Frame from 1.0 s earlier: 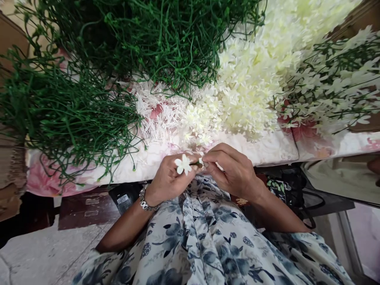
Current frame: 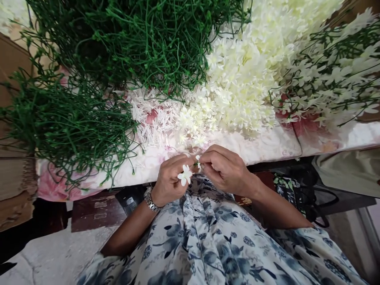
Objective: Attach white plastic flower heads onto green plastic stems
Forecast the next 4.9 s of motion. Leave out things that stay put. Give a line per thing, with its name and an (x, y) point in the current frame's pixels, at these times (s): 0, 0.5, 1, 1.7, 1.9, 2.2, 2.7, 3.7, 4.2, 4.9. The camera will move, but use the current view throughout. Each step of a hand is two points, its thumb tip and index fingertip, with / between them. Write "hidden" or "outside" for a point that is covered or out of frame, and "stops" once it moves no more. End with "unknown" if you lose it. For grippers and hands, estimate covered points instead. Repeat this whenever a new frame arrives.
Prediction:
green stem with white flower: (188, 172) (189, 170) (182, 167) (195, 158) (197, 155) (202, 158) (197, 156) (198, 161) outside hidden
white plastic flower head: (198, 162) (196, 160) (196, 162) (210, 160) (212, 158) (212, 157) (209, 156) (209, 159) hidden hidden
left hand: (191, 170)/(194, 174) (189, 169)/(195, 172) (190, 168)/(190, 173) (209, 165)/(193, 177) (208, 159)/(194, 172) (208, 160)/(203, 168) (204, 160)/(201, 166) (204, 164)/(207, 164) (206, 168)/(209, 149) (130, 159)/(136, 155)
right hand: (204, 165)/(201, 165) (204, 164)/(198, 165) (206, 166)/(199, 164) (220, 161)/(212, 160) (221, 160)/(214, 160) (220, 157)/(215, 160) (217, 157)/(214, 160) (219, 159)/(213, 163) outside (295, 125)/(293, 120)

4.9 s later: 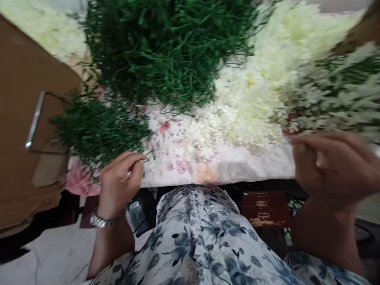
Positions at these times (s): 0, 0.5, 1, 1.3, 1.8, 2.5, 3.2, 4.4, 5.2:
green plastic stem: hidden hidden hidden (115, 170) (106, 179) (146, 176) hidden (116, 191) (206, 162)
left hand: (143, 162)/(148, 160) (134, 163)/(140, 159) (131, 163)/(143, 160) (122, 154)/(129, 150) (124, 168)/(122, 161) (136, 191)/(126, 169) (144, 187)/(152, 173) (109, 192)/(118, 185) (210, 163)/(207, 165)
right hand: (296, 144)/(292, 139) (218, 176)/(210, 171) (208, 177)/(199, 173) (209, 176)/(200, 172) (183, 172)/(172, 165) (159, 175)/(154, 177) (138, 188)/(138, 190) (154, 173)/(151, 174) (271, 155)/(265, 152)

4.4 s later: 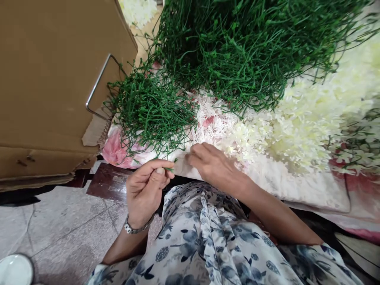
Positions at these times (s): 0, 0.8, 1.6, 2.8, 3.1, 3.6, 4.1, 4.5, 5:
green plastic stem: (167, 169) (265, 166) (283, 179) (287, 178) (289, 187) (284, 191) (277, 185) (271, 182) (276, 187)
white plastic flower head: hidden hidden (316, 181) (301, 183) (294, 183) (290, 188) (288, 192) (284, 190) (279, 191)
left hand: (161, 169)/(168, 164) (271, 168)/(264, 170) (290, 183)/(295, 174) (292, 180)/(296, 183) (287, 186)/(298, 187) (279, 190)/(302, 190) (280, 189)/(283, 187) (275, 187)/(277, 185) (280, 191)/(282, 189)
right hand: (194, 162)/(189, 162) (323, 178)/(315, 174) (315, 185)/(316, 183) (312, 197)/(308, 188) (302, 189)/(295, 186) (295, 194)/(292, 188) (292, 195)/(288, 190) (290, 196)/(287, 190) (281, 193)/(281, 194)

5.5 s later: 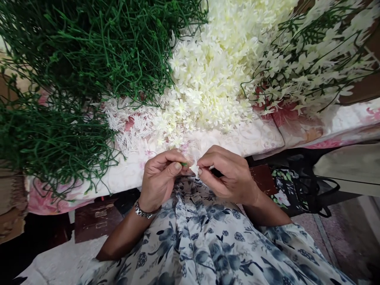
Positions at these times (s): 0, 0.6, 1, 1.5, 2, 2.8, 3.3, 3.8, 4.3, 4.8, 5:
green plastic stem: (183, 164) (185, 168) (187, 170) (189, 173) (184, 168) (179, 165) (165, 168) (144, 172) (166, 176) (155, 169) (151, 165)
white plastic flower head: (195, 169) (190, 169) (191, 169) (193, 172) (188, 167) (181, 164) (179, 164) (137, 161) (161, 178) (142, 174) (139, 172)
left hand: (184, 165)/(186, 161) (185, 169)/(186, 167) (187, 172)/(192, 174) (189, 174)/(193, 175) (186, 167)/(189, 169) (180, 166)/(181, 169) (179, 162)/(180, 168) (140, 165)/(136, 164) (173, 177)/(174, 174) (160, 169)/(160, 168) (158, 165)/(158, 165)
right hand: (201, 169)/(198, 170) (196, 170)/(193, 172) (197, 173)/(193, 173) (198, 175)/(194, 176) (196, 170)/(192, 168) (187, 165)/(183, 168) (185, 164)/(181, 167) (188, 184)/(179, 173) (181, 178)/(178, 175) (183, 147)/(171, 144) (181, 143)/(171, 140)

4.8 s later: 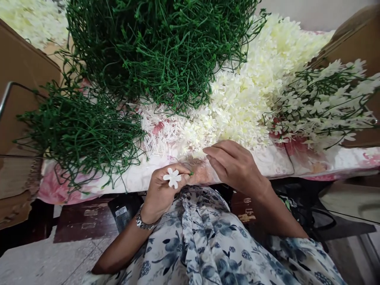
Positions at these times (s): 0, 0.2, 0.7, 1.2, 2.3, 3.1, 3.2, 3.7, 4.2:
green plastic stem: (185, 175) (181, 170) (195, 170) (200, 171) (202, 178) (199, 178) (199, 179) (201, 180) (202, 181)
white plastic flower head: (172, 177) (169, 175) (186, 174) (190, 175) (198, 181) (200, 181) (200, 182) (201, 184) (204, 185)
white plastic flower head: hidden (197, 152) (209, 159) (209, 169) (209, 173) stops
left hand: (190, 176)/(190, 175) (188, 171)/(186, 172) (199, 171)/(201, 170) (205, 172)/(205, 170) (201, 177)/(210, 176) (201, 176)/(208, 176) (201, 176)/(209, 176) (198, 177)/(206, 177) (197, 178)/(207, 177)
right hand: (211, 158)/(203, 154) (208, 154)/(199, 150) (218, 160)/(213, 161) (216, 173)/(210, 171) (216, 176)/(212, 178) stops

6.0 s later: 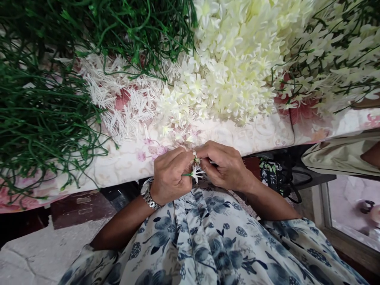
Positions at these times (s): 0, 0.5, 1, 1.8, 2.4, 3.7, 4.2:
green plastic stem: (192, 169) (184, 157) (184, 160) (183, 162) (178, 167) (180, 165) (182, 166)
white plastic flower head: (196, 173) (175, 158) (173, 161) (173, 165) (178, 168) stops
left hand: (186, 163)/(195, 167) (185, 160)/(189, 159) (187, 165)/(191, 162) (188, 168)/(192, 162) (186, 169)/(191, 167) (180, 167)/(188, 165) (181, 166)/(187, 166)
right hand: (203, 160)/(195, 161) (210, 163)/(207, 153) (205, 167)/(197, 167) (203, 168)/(194, 166) (200, 161)/(195, 163) (196, 163)/(190, 163) (199, 164)/(194, 166)

